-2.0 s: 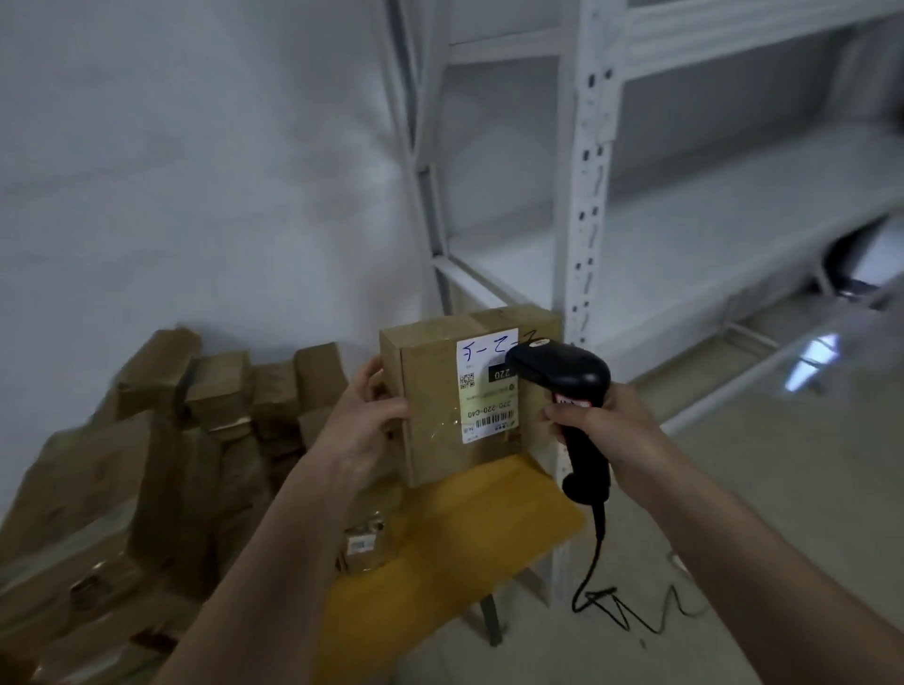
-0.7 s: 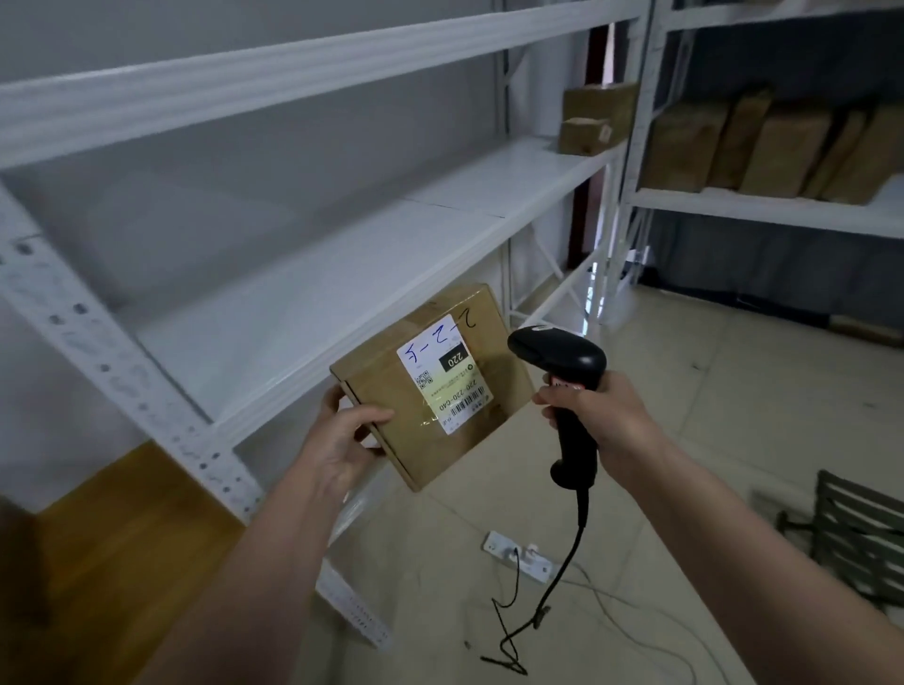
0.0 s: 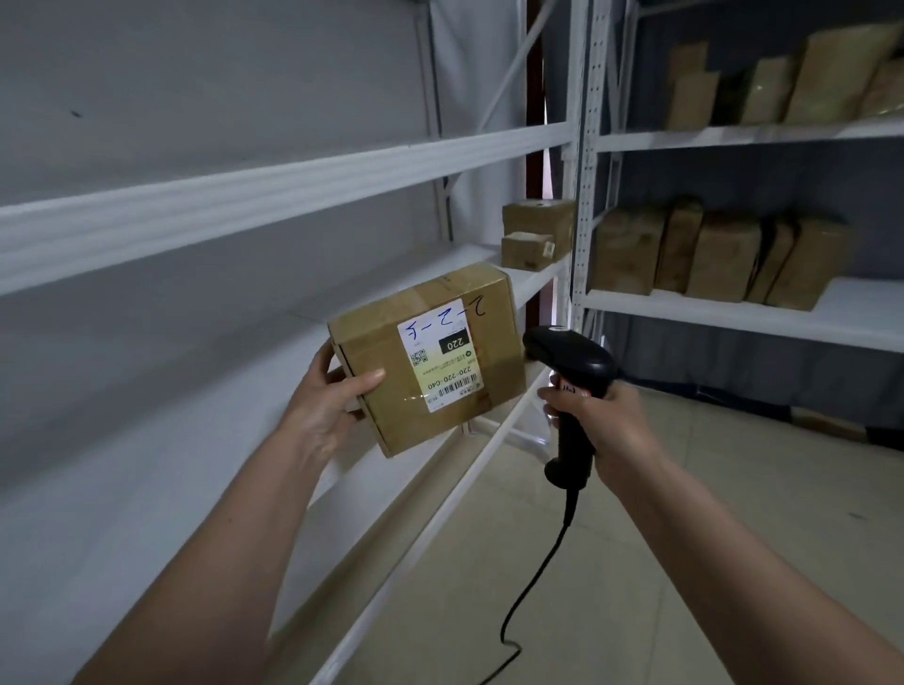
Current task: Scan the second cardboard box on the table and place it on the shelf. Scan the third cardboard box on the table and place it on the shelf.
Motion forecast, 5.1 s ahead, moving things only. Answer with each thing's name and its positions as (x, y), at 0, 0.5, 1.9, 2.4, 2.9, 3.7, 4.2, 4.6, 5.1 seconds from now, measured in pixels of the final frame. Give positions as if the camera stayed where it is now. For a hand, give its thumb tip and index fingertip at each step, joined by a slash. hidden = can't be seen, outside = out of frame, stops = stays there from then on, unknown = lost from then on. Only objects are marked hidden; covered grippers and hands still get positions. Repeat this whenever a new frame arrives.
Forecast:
black handheld barcode scanner: (575, 384) (560, 276) (554, 246) (556, 245) (550, 256) (378, 336) outside outside outside
flat cardboard box with yellow 220 label: (428, 357) (488, 261) (526, 224) (532, 221) (529, 222) hidden hidden hidden hidden
left hand: (386, 378)/(358, 337) (440, 281)/(413, 258) (512, 266)/(472, 250) (522, 264)/(494, 254) (505, 274)/(474, 268) (307, 369)/(317, 374) outside unknown
right hand: (538, 399)/(550, 383) (540, 285)/(547, 275) (546, 257)/(547, 245) (547, 258)/(551, 244) (541, 267)/(543, 260) (375, 366)/(377, 350) outside outside unknown

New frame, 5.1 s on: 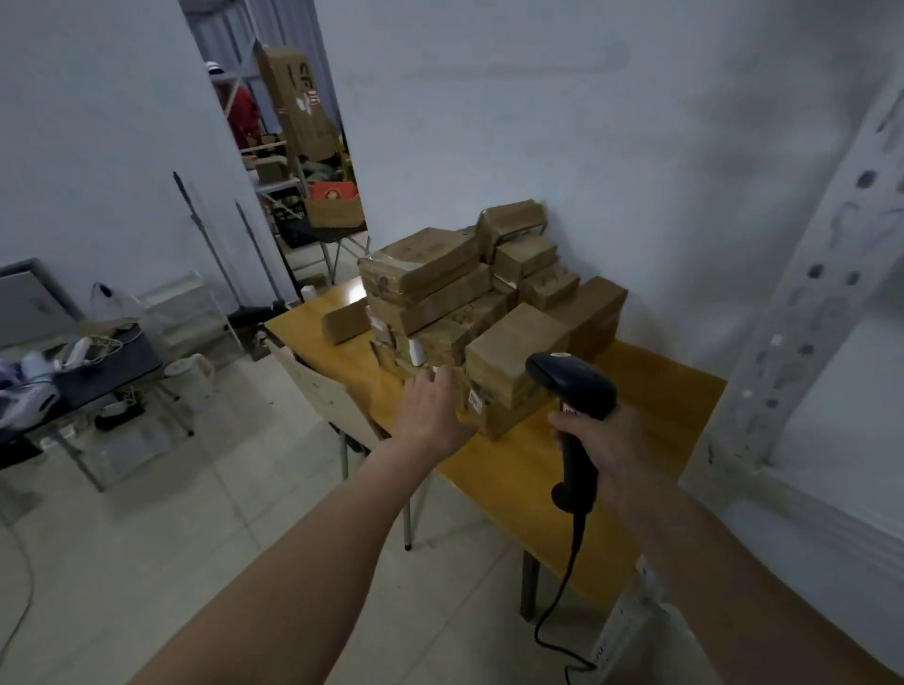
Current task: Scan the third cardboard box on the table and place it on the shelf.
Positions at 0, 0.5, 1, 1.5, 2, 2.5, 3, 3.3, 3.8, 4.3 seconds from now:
black handheld barcode scanner: (576, 404) (561, 359) (579, 362) (539, 322) (516, 309) (502, 288) (503, 279) (507, 281) (568, 386) outside
small cardboard box with white 070 label: (511, 350) (511, 350) (520, 334) (495, 326) (492, 333) (484, 276) (485, 272) (494, 278) (564, 383) (731, 638)
left hand: (477, 421)/(449, 368) (522, 392)/(474, 322) (514, 334)/(480, 337) (444, 320)/(484, 341) (456, 344)/(477, 328) (462, 308)/(449, 279) (462, 303)/(448, 271) (467, 306)/(459, 272) (500, 410)/(532, 362) (617, 678)/(685, 561)
right hand: (544, 422)/(556, 414) (530, 367)/(540, 366) (552, 364)/(561, 365) (512, 325)/(520, 323) (490, 322)/(498, 312) (481, 304)/(482, 303) (481, 299)/(480, 289) (483, 296)/(488, 283) (543, 393)/(545, 384) outside

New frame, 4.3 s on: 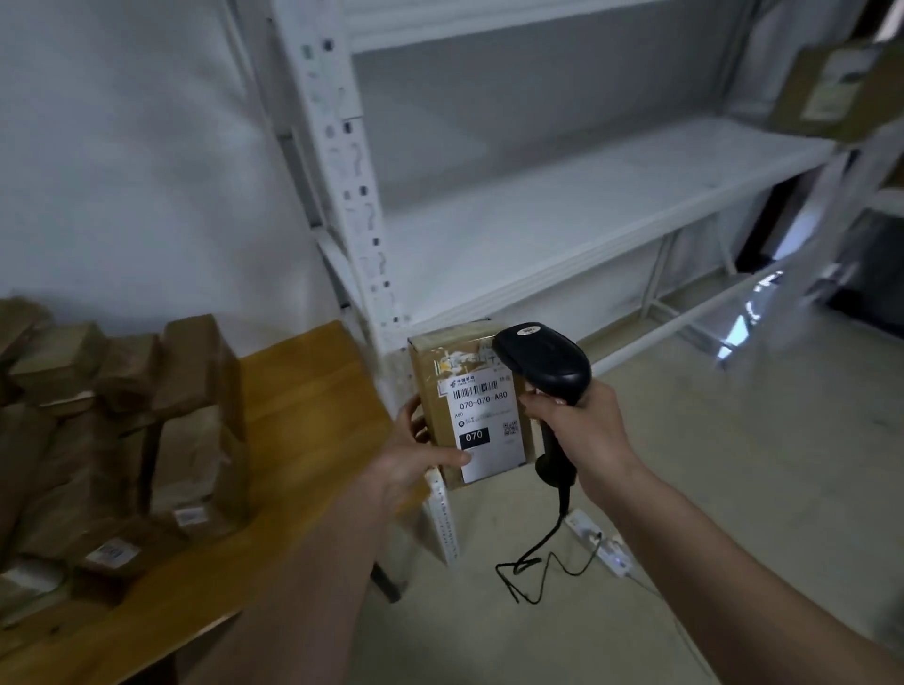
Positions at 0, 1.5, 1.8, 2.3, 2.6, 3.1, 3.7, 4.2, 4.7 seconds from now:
black handheld barcode scanner: (547, 371) outside outside outside outside outside outside outside outside
small cardboard box with white 070 label: (472, 404) outside outside outside outside outside outside outside outside
left hand: (472, 469)/(430, 398) outside outside outside outside outside outside outside outside
right hand: (524, 402)/(525, 387) outside outside outside outside outside outside outside outside

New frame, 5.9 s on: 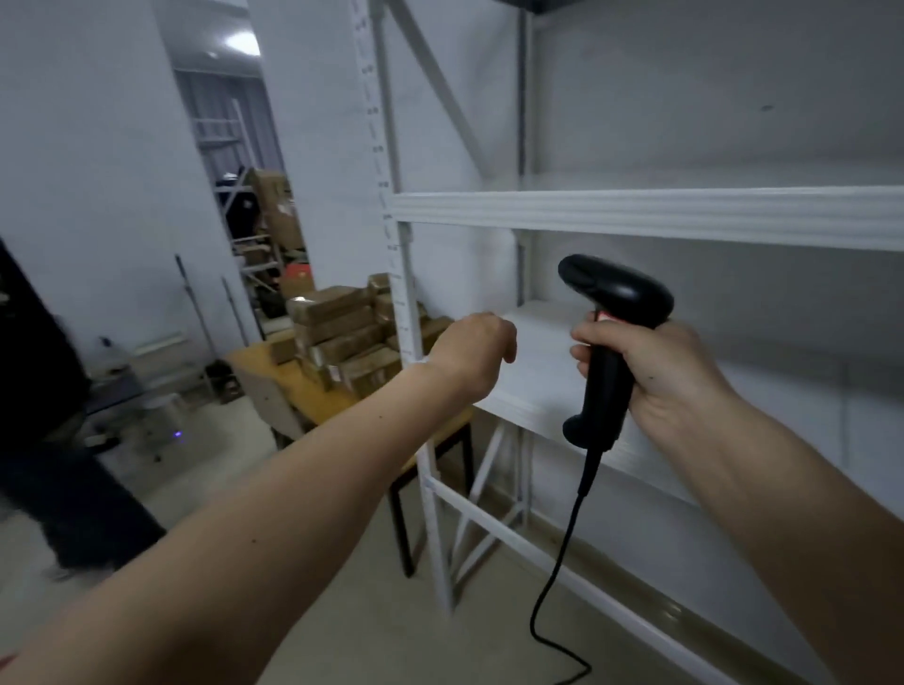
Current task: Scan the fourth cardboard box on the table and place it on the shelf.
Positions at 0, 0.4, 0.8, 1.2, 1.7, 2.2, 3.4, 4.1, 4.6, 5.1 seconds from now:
black handheld barcode scanner: (613, 318) (334, 318) (239, 334) (223, 329) (282, 303) (311, 304) (324, 306) (333, 299) (329, 325) (339, 290)
larger worn cardboard box with 070 label: (328, 304) (328, 304) (328, 304) (328, 304) (328, 304) (328, 304) (327, 301) (335, 303) (335, 335) (354, 286)
left hand: (471, 347)/(508, 350) (244, 347)/(277, 346) (150, 352)/(170, 350) (141, 345)/(164, 343) (247, 314)/(257, 300) (291, 321)/(284, 297) (314, 316)/(315, 304) (306, 287)/(326, 311) (319, 327)/(321, 329) (321, 308)/(331, 301)
right hand: (572, 331)/(584, 322) (307, 333)/(315, 324) (210, 344)/(237, 336) (206, 338)/(214, 331) (269, 314)/(271, 310) (296, 308)/(302, 310) (312, 310)/(319, 307) (321, 302)/(329, 300) (317, 329)/(323, 328) (332, 297)/(331, 293)

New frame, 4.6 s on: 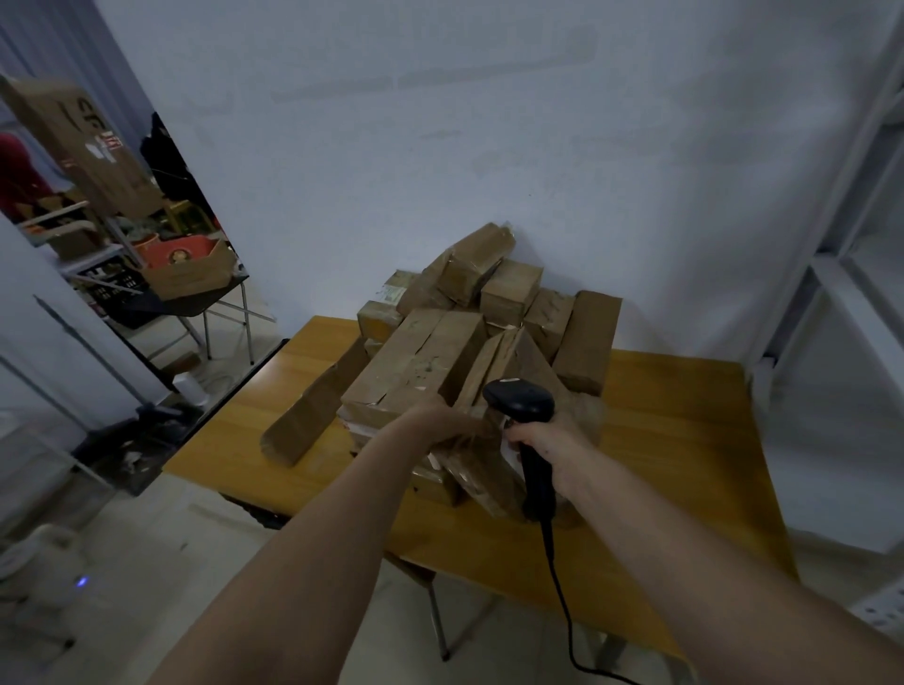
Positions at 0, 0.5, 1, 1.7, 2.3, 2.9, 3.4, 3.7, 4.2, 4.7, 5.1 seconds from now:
black handheld barcode scanner: (527, 417) (607, 337) (602, 335) (602, 350) (782, 487) hidden hidden hidden hidden hidden hidden
larger worn cardboard box with 070 label: (497, 417) (499, 291) (507, 277) (531, 300) (678, 404) outside hidden hidden hidden hidden hidden
left hand: (498, 428)/(460, 415) (479, 377)/(464, 343) (488, 368)/(481, 328) (505, 387)/(496, 346) (616, 497)/(629, 445) outside unknown
right hand: (500, 436)/(509, 426) (573, 358)/(581, 350) (574, 366)/(576, 360) (574, 375)/(577, 358) (719, 500)/(732, 492) unknown

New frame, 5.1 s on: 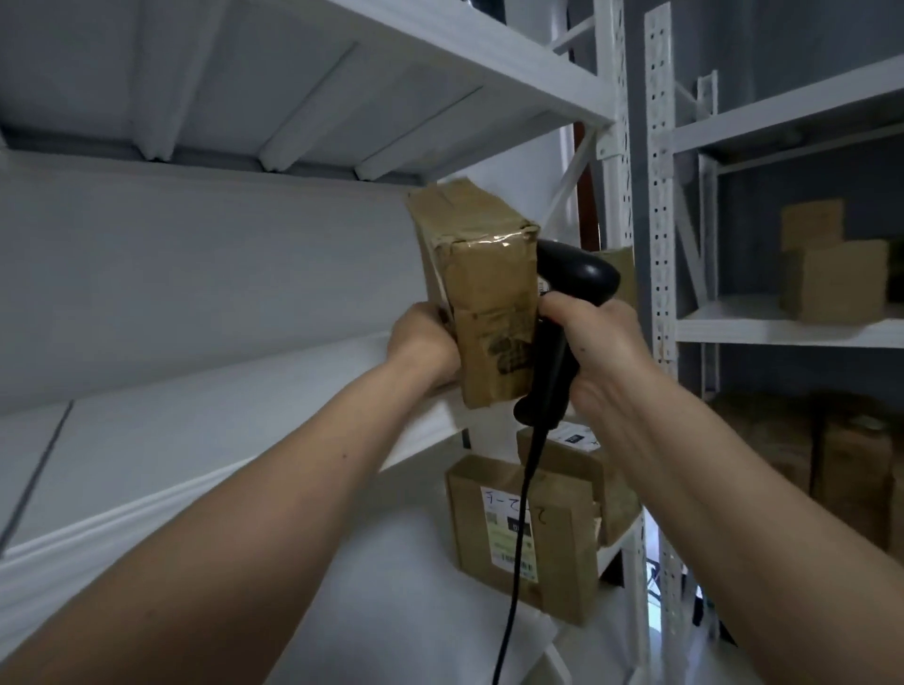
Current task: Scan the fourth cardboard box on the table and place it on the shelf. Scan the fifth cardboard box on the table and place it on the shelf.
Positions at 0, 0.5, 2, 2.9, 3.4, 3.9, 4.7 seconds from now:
black handheld barcode scanner: (568, 297) (573, 307) (379, 359) hidden hidden hidden hidden
larger worn cardboard box with 070 label: (477, 290) (506, 289) (509, 298) hidden hidden hidden hidden
left hand: (444, 347)/(445, 324) (524, 317)/(473, 288) (320, 359)/(295, 333) unknown
right hand: (536, 305)/(543, 297) (543, 313)/(553, 305) (334, 370)/(346, 359) unknown

